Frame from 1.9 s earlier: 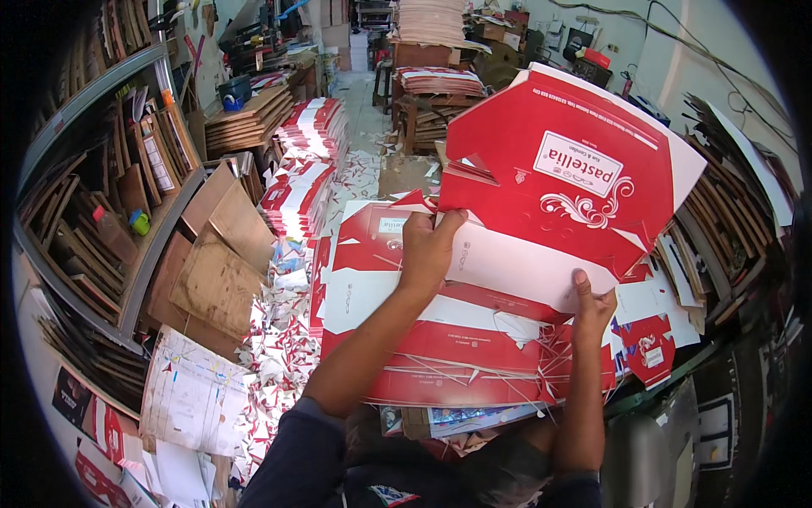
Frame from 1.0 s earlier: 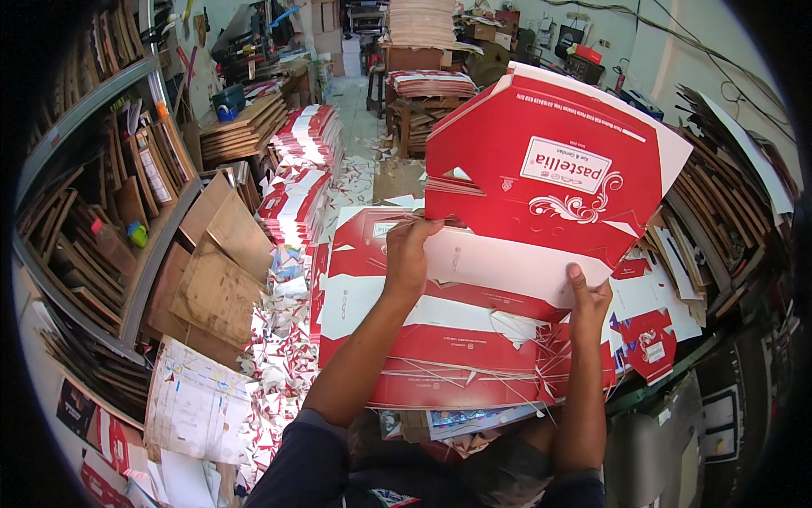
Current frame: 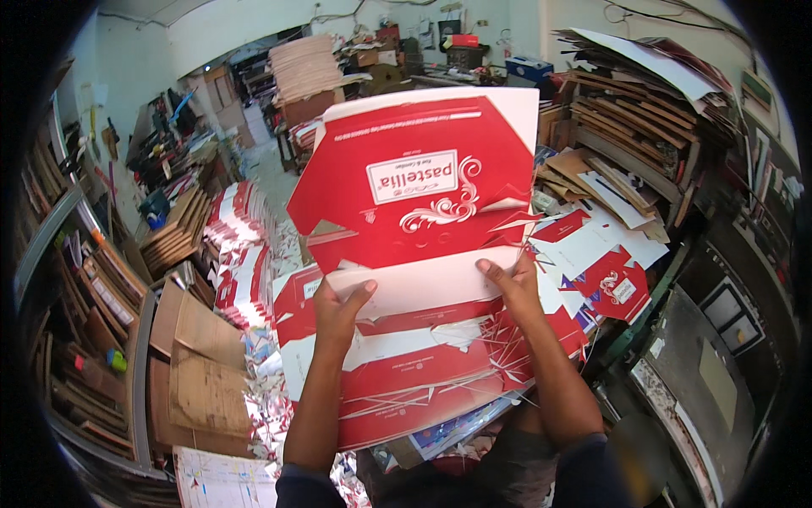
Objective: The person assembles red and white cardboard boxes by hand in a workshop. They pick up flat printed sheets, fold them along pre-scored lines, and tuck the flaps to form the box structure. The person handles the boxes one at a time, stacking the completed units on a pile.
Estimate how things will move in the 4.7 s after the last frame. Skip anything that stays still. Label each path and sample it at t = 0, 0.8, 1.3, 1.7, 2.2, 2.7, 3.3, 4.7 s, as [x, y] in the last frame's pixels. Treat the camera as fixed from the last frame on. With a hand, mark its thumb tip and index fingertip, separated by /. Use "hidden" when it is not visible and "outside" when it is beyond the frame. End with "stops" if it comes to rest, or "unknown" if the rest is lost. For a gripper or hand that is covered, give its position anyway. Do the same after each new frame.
stack of red and white box blanks: [419, 213] [386, 269] [372, 287] [371, 309] [382, 300] [396, 303] [408, 316] [386, 290]
red and white corner offcut: hidden hidden hidden [277, 264] [212, 122] hidden hidden hidden
left hand: [372, 283]/[358, 266] [330, 287]/[309, 261] [325, 295]/[312, 273] [328, 304]/[314, 280] [334, 299]/[322, 293] [327, 309]/[313, 306] [354, 289]/[328, 274] [311, 271]/[293, 267]
right hand: [482, 261]/[489, 246] [472, 254]/[463, 222] [309, 255]/[322, 163] [270, 276]/[287, 266] [204, 100]/[217, 120] [366, 292]/[362, 251] [369, 241]/[376, 222] [438, 256]/[448, 216]

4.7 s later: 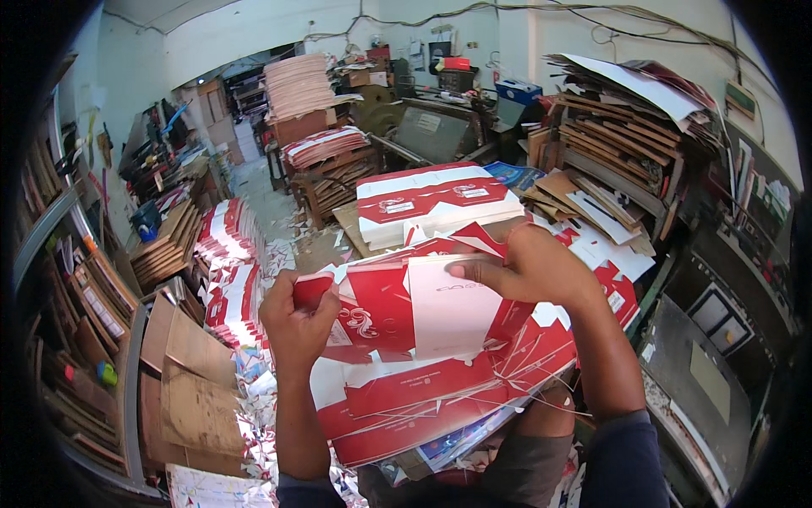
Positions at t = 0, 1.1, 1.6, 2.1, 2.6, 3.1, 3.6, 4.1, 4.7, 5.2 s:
stack of red and white box blanks: [406, 309] [417, 314] [415, 310] [412, 311] [421, 311] [394, 298] [402, 297] [400, 301] [395, 308] [396, 299]
red and white offcut strip: hidden [436, 223] [534, 120] [528, 43] hidden hidden hidden hidden hidden hidden
left hand: [330, 290]/[311, 286] [396, 288]/[385, 283] [388, 295]/[387, 274] [381, 271]/[380, 259] [382, 265]/[379, 254] [491, 285]/[480, 233] [500, 275]/[488, 253] [506, 295]/[494, 277] [503, 316]/[487, 308] [511, 313]/[506, 283]
right hand: [457, 277]/[463, 241] [462, 222]/[477, 233] [552, 144]/[539, 152] [524, 56]/[494, 52] [457, 300]/[447, 223] [517, 268]/[518, 248] [522, 264]/[518, 255] [534, 266]/[529, 272] [535, 286]/[536, 294] [531, 258]/[530, 274]

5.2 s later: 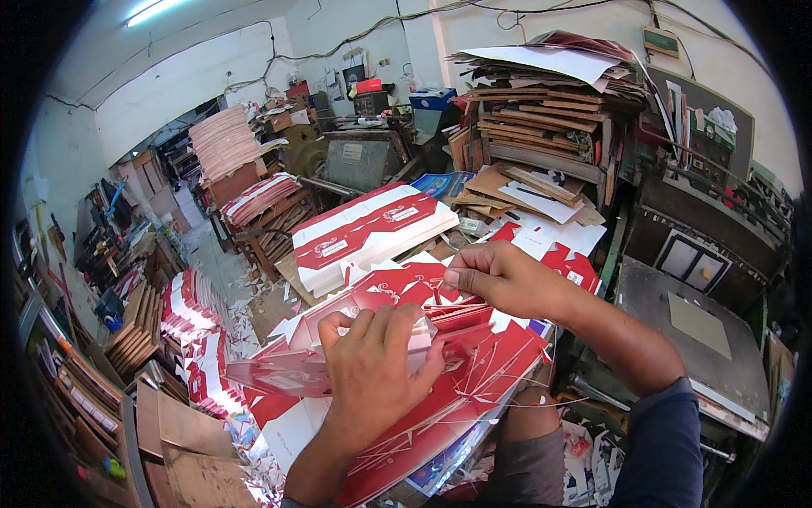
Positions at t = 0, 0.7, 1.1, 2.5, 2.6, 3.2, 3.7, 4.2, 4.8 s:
stack of red and white box blanks: [320, 356] [322, 356] [329, 360] [392, 338] [397, 338] [393, 353] [399, 348] [385, 326] [309, 333]
left hand: [437, 342]/[421, 316] [435, 333]/[426, 298] [455, 335]/[443, 322] [424, 298]/[422, 263] [425, 298]/[425, 258] [434, 303]/[426, 270] [429, 307]/[430, 278] [421, 289]/[416, 251] [205, 295]/[170, 282]
right hand: [448, 279]/[454, 293] [454, 290]/[463, 301] [454, 273]/[455, 286] [530, 306]/[510, 308] [491, 256]/[470, 278] [426, 283]/[416, 279] [441, 277]/[435, 288] [432, 313]/[428, 301] [426, 289]/[421, 247]

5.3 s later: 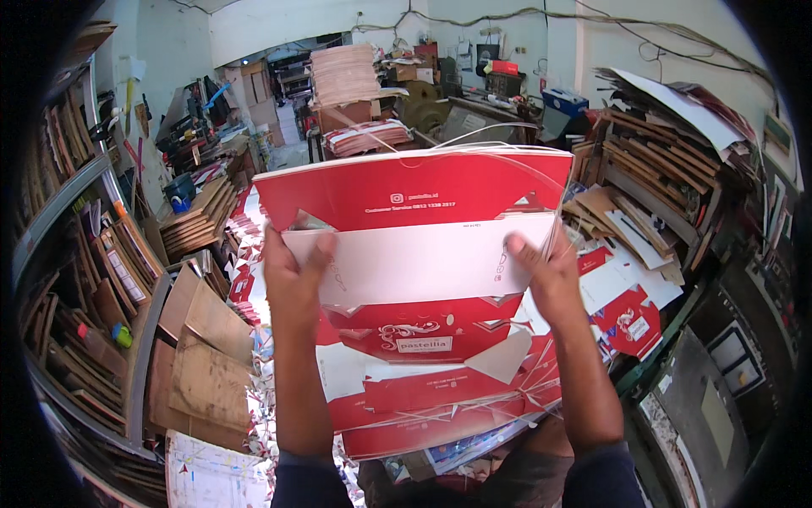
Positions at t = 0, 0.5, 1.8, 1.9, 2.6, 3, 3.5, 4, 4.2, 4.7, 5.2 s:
stack of red and white box blanks: [412, 269] [391, 192] [459, 312] [458, 312] [458, 312] [467, 315] [494, 341] [462, 300] [458, 299] [461, 314] [445, 312]
white cardboard scrap: [502, 358] [500, 336] hidden hidden hidden hidden hidden hidden hidden hidden hidden
left hand: [327, 234]/[303, 212] [287, 150]/[278, 142] [464, 296]/[454, 265] [463, 296]/[450, 267] [461, 298]/[453, 263] [464, 303]/[456, 258] [514, 314]/[502, 290] [502, 235]/[482, 221] [502, 233]/[483, 220] [491, 247]/[478, 233] [448, 225]/[434, 214]
right hand: [512, 237]/[510, 217] [485, 338]/[484, 306] [521, 301]/[511, 297] [524, 300]/[512, 299] [528, 280]/[512, 287] [531, 263]/[514, 272] [561, 255]/[552, 265] [551, 295]/[550, 286] [528, 297]/[531, 275] [500, 312]/[489, 316] [541, 283]/[532, 287]

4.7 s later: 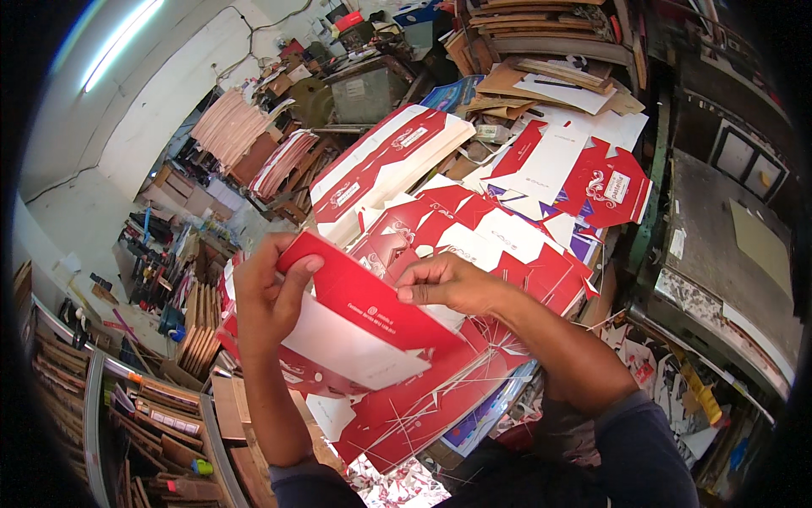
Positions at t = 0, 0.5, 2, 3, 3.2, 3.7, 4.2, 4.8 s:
stack of red and white box blanks: [345, 330] [321, 342] [374, 291] [623, 72] [576, 166] [576, 174] [572, 134] [563, 133]
thin stack of red and white box blanks: [568, 169] [568, 169] [568, 169] [568, 169] [568, 169] [570, 154] [571, 138] [561, 135]
left hand: [318, 255]/[304, 247] [264, 268]/[256, 263] [312, 339]/[289, 316] [535, 191]/[512, 164] [508, 190]/[486, 176] [489, 164]/[474, 149] [511, 145]/[488, 131] [497, 134]/[484, 119]
right hand: [400, 294]/[397, 301] [439, 228]/[434, 236] [463, 308]/[458, 279] [693, 135]/[680, 123] [648, 179]/[648, 182] [642, 183]/[642, 189] [656, 164]/[656, 147] [646, 152]/[651, 137]

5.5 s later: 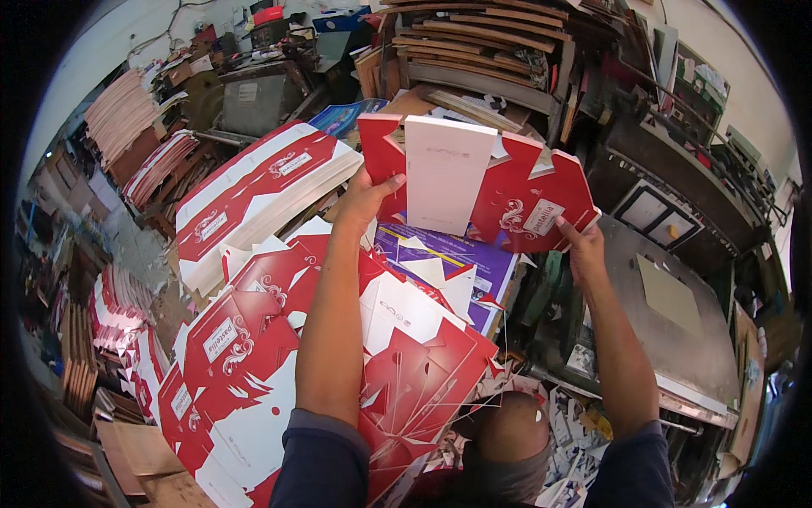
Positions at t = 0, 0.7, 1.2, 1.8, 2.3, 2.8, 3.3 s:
stack of red and white box blanks: [476, 184] [492, 192] [481, 234] [475, 210] [474, 231] [470, 232] [467, 230]
left hand: [402, 180]/[393, 162] [430, 164]/[396, 128] [400, 251]/[377, 209] [393, 245]/[379, 217] stops
right hand: [556, 220]/[561, 206] [556, 232]/[555, 230] [544, 248]/[546, 251] [546, 234]/[548, 228] [540, 241]/[539, 243] stops

